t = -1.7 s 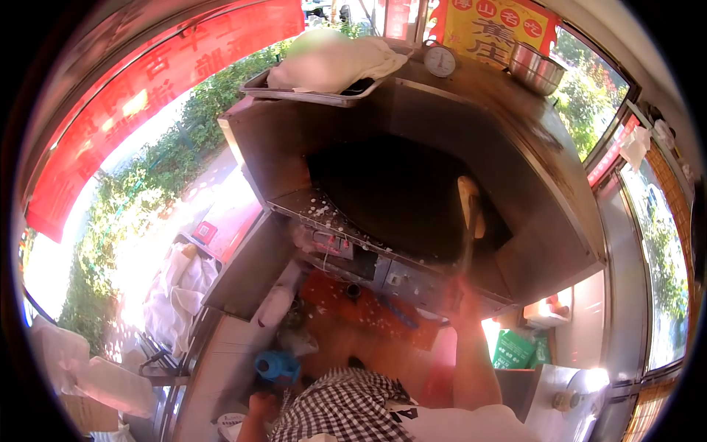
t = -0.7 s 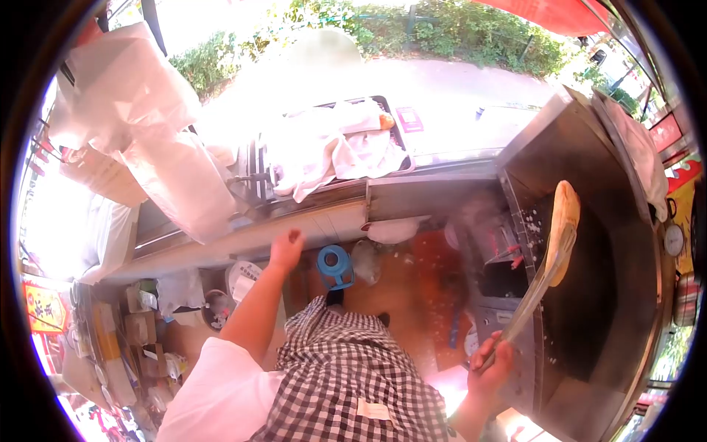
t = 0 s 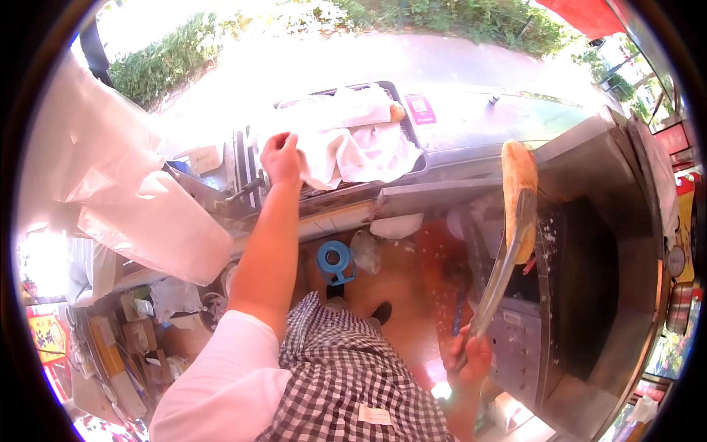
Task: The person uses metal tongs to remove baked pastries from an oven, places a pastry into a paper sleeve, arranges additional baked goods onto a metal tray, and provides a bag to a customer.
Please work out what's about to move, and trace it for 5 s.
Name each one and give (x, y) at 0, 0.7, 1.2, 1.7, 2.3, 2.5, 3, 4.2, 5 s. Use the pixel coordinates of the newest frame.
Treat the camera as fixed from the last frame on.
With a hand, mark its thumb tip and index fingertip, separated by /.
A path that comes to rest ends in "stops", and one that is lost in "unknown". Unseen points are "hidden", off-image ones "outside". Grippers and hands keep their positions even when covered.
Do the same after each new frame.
metal tongs: (500, 274) (446, 224) (332, 202) (313, 197) (405, 251) (531, 300) (578, 336) hidden (580, 381)
pale golden oblong pastry: (519, 201) (450, 153) (326, 144) (315, 147) stops
white cloth: (340, 138) (372, 134) stops
oblong pastry with dark brown spots: hidden (288, 140) (287, 147) (282, 151) (284, 157) stops
left hand: (294, 135)/(291, 134) (318, 162)/(313, 157) (296, 176)/(293, 165) (288, 176)/(285, 165) (307, 170)/(309, 162) (363, 210)/(366, 200) (408, 313)/(410, 301) unknown
right hand: (476, 339)/(467, 331) (434, 298)/(425, 292) (341, 245)/(335, 250) (315, 231)/(314, 241) (410, 316)/(398, 317) (506, 352)/(489, 344) (562, 355)/(550, 348) (539, 343)/(550, 334) (558, 392)/(548, 386)

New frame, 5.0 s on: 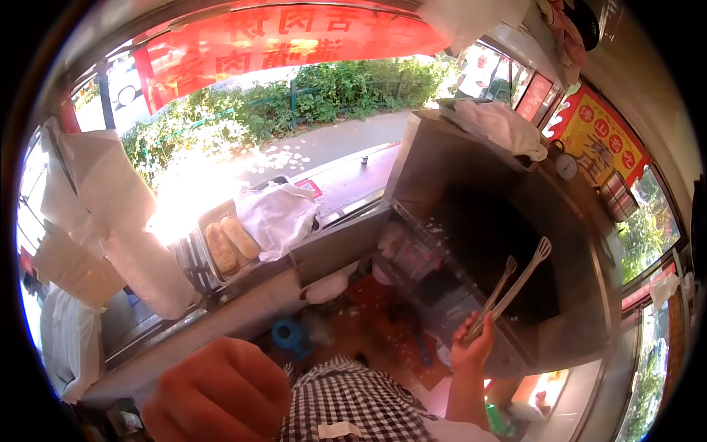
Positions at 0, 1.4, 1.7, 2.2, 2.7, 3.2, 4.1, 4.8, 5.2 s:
metal tongs: (506, 293) (506, 284) (501, 278) (501, 279) (492, 279) (489, 280) stops
left hand: outside (283, 384)/(278, 379) (270, 375)/(267, 380) (276, 372)/(272, 376) (279, 368)/(276, 372) (278, 371)/(275, 375) stops
right hand: (492, 314)/(479, 315) (493, 303)/(482, 306) (487, 298)/(476, 302) (488, 298)/(476, 304) (481, 298)/(471, 301) stops

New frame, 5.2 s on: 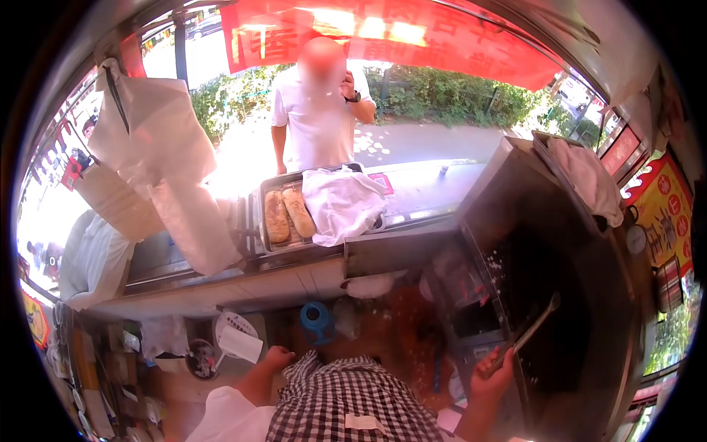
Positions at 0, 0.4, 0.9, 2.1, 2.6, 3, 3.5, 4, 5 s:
metal tongs: (527, 335) (529, 333) (528, 334) (541, 328) stops

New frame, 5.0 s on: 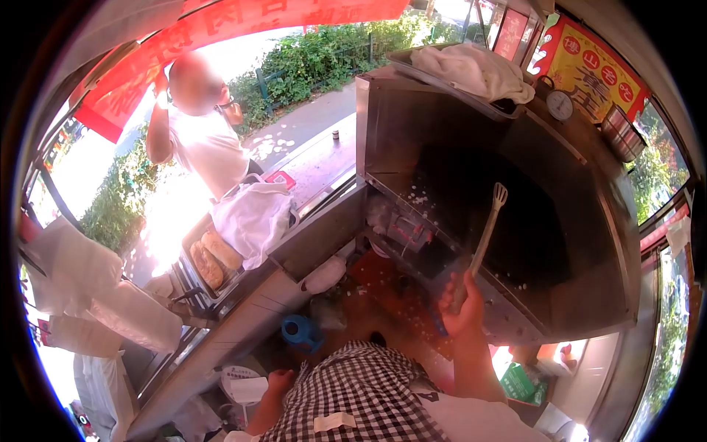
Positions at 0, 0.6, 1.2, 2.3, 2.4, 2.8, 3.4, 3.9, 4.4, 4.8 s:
metal tongs: (483, 244) (478, 248) (477, 250) (480, 221) (470, 217) (458, 218) (460, 221) (458, 209) (464, 208) (452, 207)
right hand: (469, 273)/(458, 276) (469, 276)/(457, 278) (466, 276)/(458, 282) (469, 242)/(464, 250) (462, 240)/(459, 249) (453, 246)/(451, 254) (456, 257)/(453, 264) (461, 238)/(458, 247) stops

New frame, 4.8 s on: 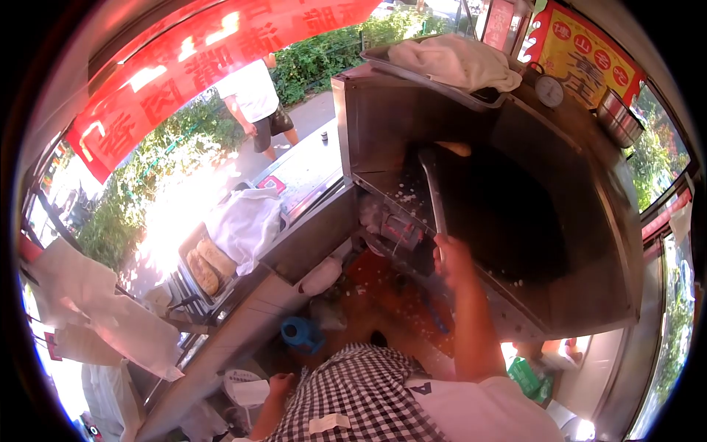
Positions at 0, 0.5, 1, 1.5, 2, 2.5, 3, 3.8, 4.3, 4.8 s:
metal tongs: (436, 204) (459, 203) (465, 195) (471, 185) (441, 198) (424, 199) (455, 216) (455, 216) (399, 230) (266, 253)
golden brown oblong pastry: (453, 148) (450, 147) (439, 148) (437, 149) (437, 152) (438, 156) (456, 171) (451, 178) (363, 189) (228, 238)
right hand: (441, 233)/(441, 244) (455, 230)/(451, 240) (463, 215)/(456, 224) (471, 199)/(467, 209) (444, 220)/(440, 232) (426, 220)/(423, 229) (450, 242)/(445, 250) (454, 233)/(450, 238) (413, 271)/(404, 270) (293, 275)/(290, 280)

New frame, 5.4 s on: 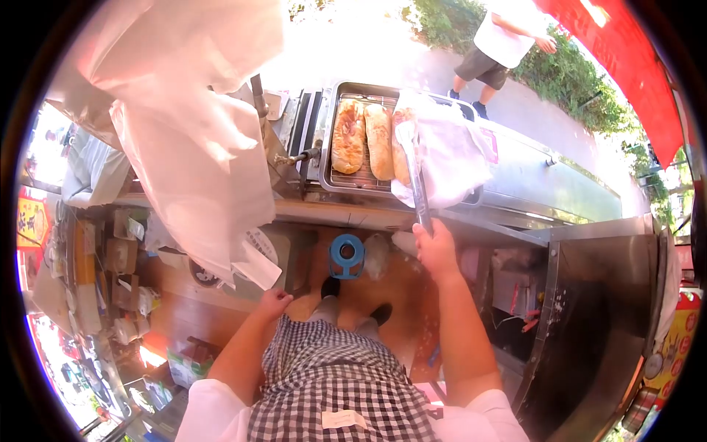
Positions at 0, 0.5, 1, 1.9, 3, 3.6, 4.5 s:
metal tongs: (418, 186) (421, 182) (409, 187) (422, 185) (449, 252) (517, 390) outside
left hand: (292, 298)/(286, 299) (285, 317)/(282, 318) (287, 316)/(284, 317) (284, 312)/(281, 314) (322, 294)/(317, 290) (398, 334)/(395, 328) (436, 385)/(434, 378)
right hand: (417, 225)/(419, 232) (421, 222)/(422, 230) (408, 228)/(414, 230) (412, 224)/(418, 227) (434, 314)/(432, 310) (470, 428)/(474, 417) outside

